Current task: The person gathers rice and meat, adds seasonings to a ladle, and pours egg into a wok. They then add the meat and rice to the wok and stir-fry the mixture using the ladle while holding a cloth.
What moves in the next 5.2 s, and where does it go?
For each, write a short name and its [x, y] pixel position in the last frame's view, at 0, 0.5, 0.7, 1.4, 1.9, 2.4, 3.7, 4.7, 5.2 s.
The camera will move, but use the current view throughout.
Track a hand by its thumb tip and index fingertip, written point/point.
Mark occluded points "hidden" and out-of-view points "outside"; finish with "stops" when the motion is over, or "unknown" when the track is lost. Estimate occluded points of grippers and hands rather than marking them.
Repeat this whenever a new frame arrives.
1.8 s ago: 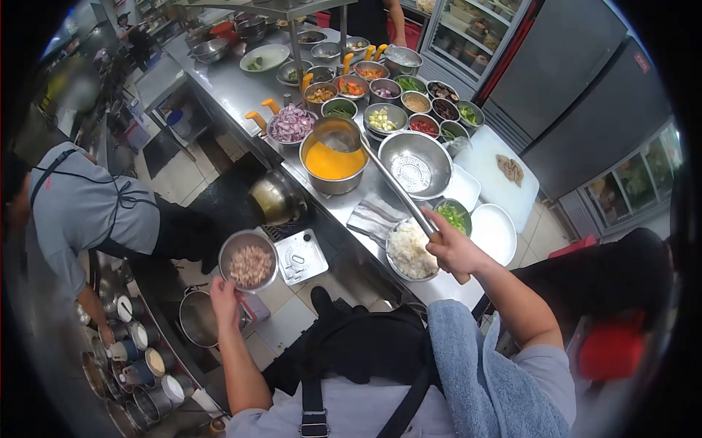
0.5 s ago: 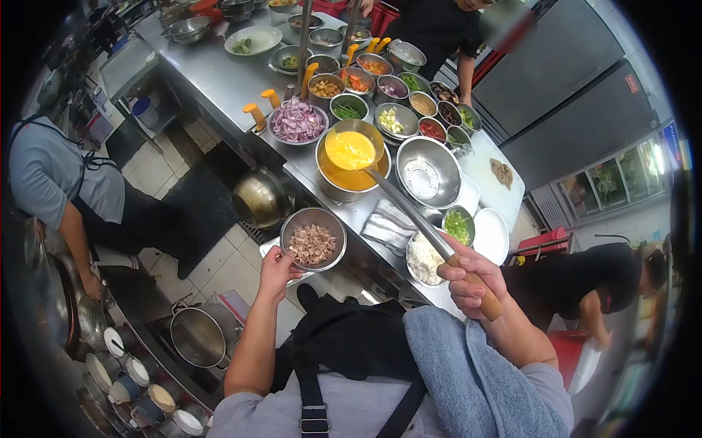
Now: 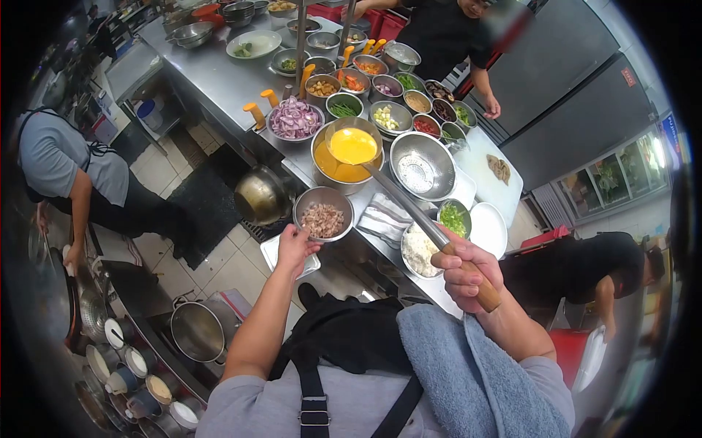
long steel ladle with wooden handle: [404, 200] [419, 273] [374, 340] outside outside outside outside hidden hidden
small steel bowl: [324, 215] [320, 228] [281, 291] outside hidden outside outside [520, 355] [486, 322]
left hand: [308, 225]/[306, 227] [308, 243]/[308, 246] [271, 309]/[272, 312] outside unknown
right hand: [460, 244]/[435, 220] [484, 304]/[451, 278] [452, 353]/[412, 329] outside outside outside outside outside outside

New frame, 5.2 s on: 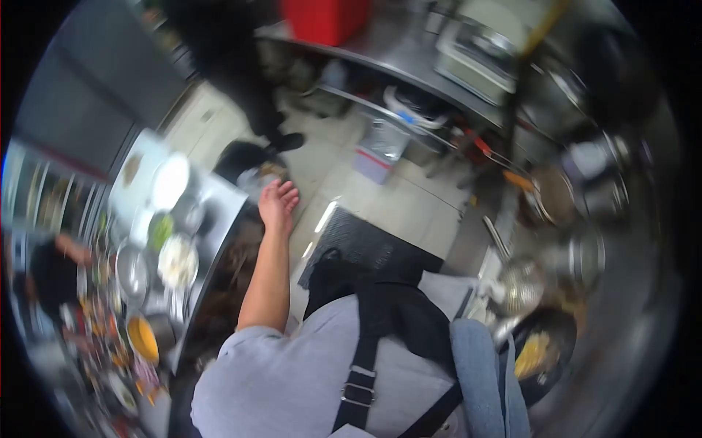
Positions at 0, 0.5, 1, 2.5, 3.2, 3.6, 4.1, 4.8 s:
long steel ladle with wooden handle: hidden [510, 381] [524, 370] [517, 385] [502, 387] [515, 382] [517, 382] [510, 382]
black two-handled wok: [539, 355] [539, 355] [539, 355] [543, 366] [543, 366] [555, 369] [559, 369] [547, 365]
small folded white cloth: [508, 297] [508, 297] hidden [520, 354] [502, 344] [525, 346] [515, 286] [523, 347]
left hand: [276, 182]/[281, 180] [545, 353]/[548, 352] [512, 310]/[528, 301] [522, 354]/[518, 355] [505, 348]/[503, 349] [530, 343]/[520, 348] [512, 291]/[512, 290] [527, 349]/[521, 351]
right hand: [502, 362]/[516, 358] [512, 395]/[515, 397] [514, 387]/[517, 389] [481, 420]/[507, 410] [461, 417]/[486, 415] [501, 389]/[510, 394] [502, 401]/[510, 403] [475, 419]/[500, 411]

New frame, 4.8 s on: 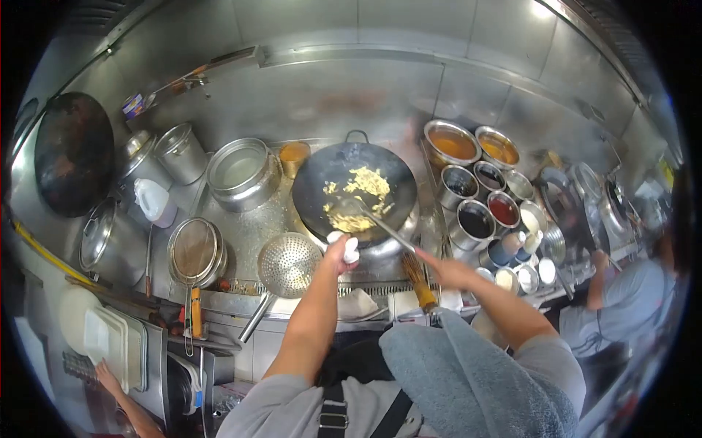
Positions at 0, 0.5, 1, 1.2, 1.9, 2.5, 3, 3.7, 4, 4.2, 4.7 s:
long steel ladle with wooden handle: [386, 228] [418, 239] [390, 228] [393, 231] [393, 241] [393, 241] [393, 241] [390, 226] [415, 252] [403, 230] [402, 244]
black two-handled wok: [353, 194] [357, 211] [353, 205] [352, 195] [354, 196] [354, 196] [354, 196] [352, 195] [355, 207] stops
small folded white cloth: [344, 246] [344, 252] [344, 252] [344, 248] [309, 279] [343, 280] [373, 288] [346, 251] [346, 264] [350, 245] [340, 246]
metal tongs: hidden hidden hidden [433, 314] [441, 272] [481, 363] [463, 338] [437, 339] stops
left hand: [345, 233]/[351, 237] [346, 246]/[350, 246] [344, 244]/[349, 245] [344, 237]/[352, 243] [305, 264]/[318, 274] [347, 273]/[355, 272] [381, 283]/[384, 281] [342, 234]/[354, 241] [348, 245]/[353, 245] [351, 239]/[355, 240] [340, 235]/[345, 239]
right hand: [438, 274]/[420, 245] [483, 276]/[462, 248] [422, 279]/[419, 252] [418, 277]/[418, 259] [438, 314]/[449, 306] [487, 404]/[497, 398] [477, 346]/[478, 344] [421, 279]/[419, 250] [461, 289]/[450, 257] [448, 263]/[433, 235] [437, 291]/[432, 262]

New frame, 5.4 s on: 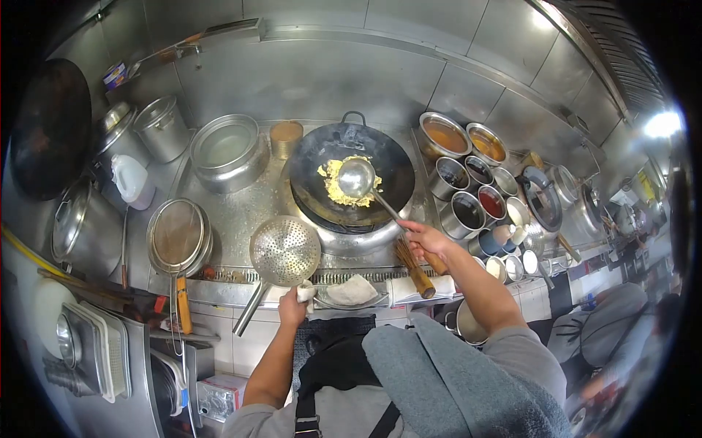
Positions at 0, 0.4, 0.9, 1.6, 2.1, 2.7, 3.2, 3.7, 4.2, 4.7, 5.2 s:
long steel ladle with wooden handle: [386, 206] [377, 178] [385, 197] [405, 196] [384, 200] [405, 208] [441, 218] [414, 207] [409, 180] [385, 198] [388, 194]
black two-handled wok: [351, 175] [351, 175] [351, 175] [351, 175] [351, 175] [354, 176] [360, 204] [352, 192] [353, 174] stops
left hand: [307, 299]/[301, 285] [345, 292]/[339, 275] [496, 391]/[506, 383] [437, 380]/[449, 369] outside [374, 230]/[371, 224] [404, 242]/[389, 248] [375, 255]/[367, 255] [310, 279]/[300, 264] [309, 297]/[295, 281] [310, 289]/[299, 277]
right hand: [408, 233]/[400, 218] [396, 205]/[388, 192] [412, 220]/[401, 210] [427, 229]/[417, 214] [402, 222]/[393, 209] [421, 233]/[419, 213] [494, 249]/[481, 219] [462, 245]/[445, 217] [412, 225]/[418, 202] [406, 224]/[401, 213] [411, 228]/[405, 209]

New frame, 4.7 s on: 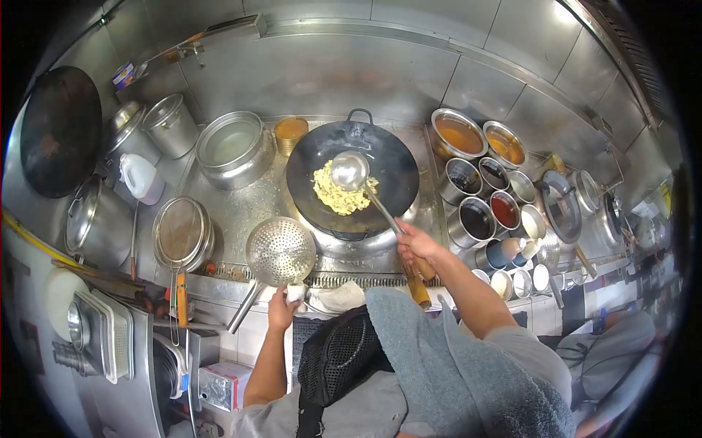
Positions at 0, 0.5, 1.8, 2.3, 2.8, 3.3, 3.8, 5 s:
long steel ladle with wooden handle: [380, 206] [376, 201] [387, 225] [413, 238] [413, 242] [440, 274] [433, 290] [433, 290]
black two-handled wok: [352, 176] [352, 176] [352, 178] [353, 197] [350, 184] stops
small folded white cloth: [295, 293] [294, 289] [341, 238] [327, 249] [330, 238] [292, 294] hidden hidden
left hand: [299, 302]/[286, 284] [299, 294]/[289, 282] [346, 221]/[347, 226] [328, 237]/[335, 238] [330, 222]/[337, 227] [293, 299]/[289, 283] [293, 297]/[305, 284] outside
right hand: [398, 236]/[396, 222] [402, 241]/[399, 219] [425, 270]/[414, 237] [471, 287]/[452, 252] [438, 315]/[439, 284] [440, 328]/[450, 305] [469, 382]/[479, 372] outside

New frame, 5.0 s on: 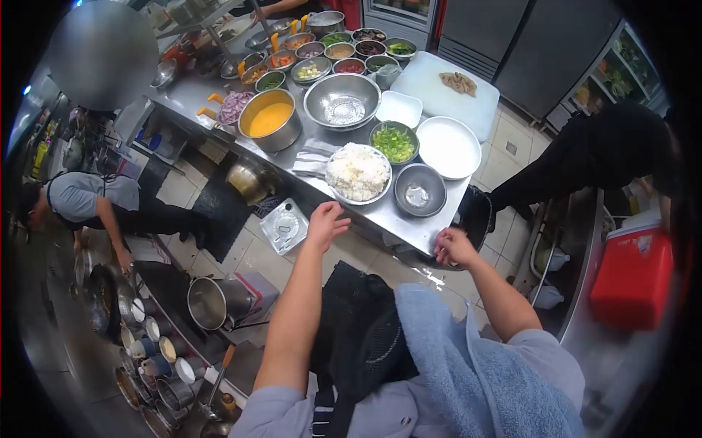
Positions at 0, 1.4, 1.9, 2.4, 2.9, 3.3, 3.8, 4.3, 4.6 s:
medium steel rice bowl: [359, 173] outside outside [279, 275] [334, 170] hidden hidden hidden hidden
left hand: [339, 206]/[339, 202] outside outside [270, 288]/[269, 282] [313, 220]/[315, 214] [259, 410]/[257, 407] outside [186, 435]/[181, 431] [141, 350]/[142, 364]
right hand: [438, 237]/[437, 239] [274, 315]/[272, 313] [271, 315]/[269, 308] [347, 245]/[338, 233] [354, 210]/[345, 204] [249, 323]/[243, 330] [224, 396]/[222, 398] [204, 362]/[199, 367] [180, 343]/[172, 346]

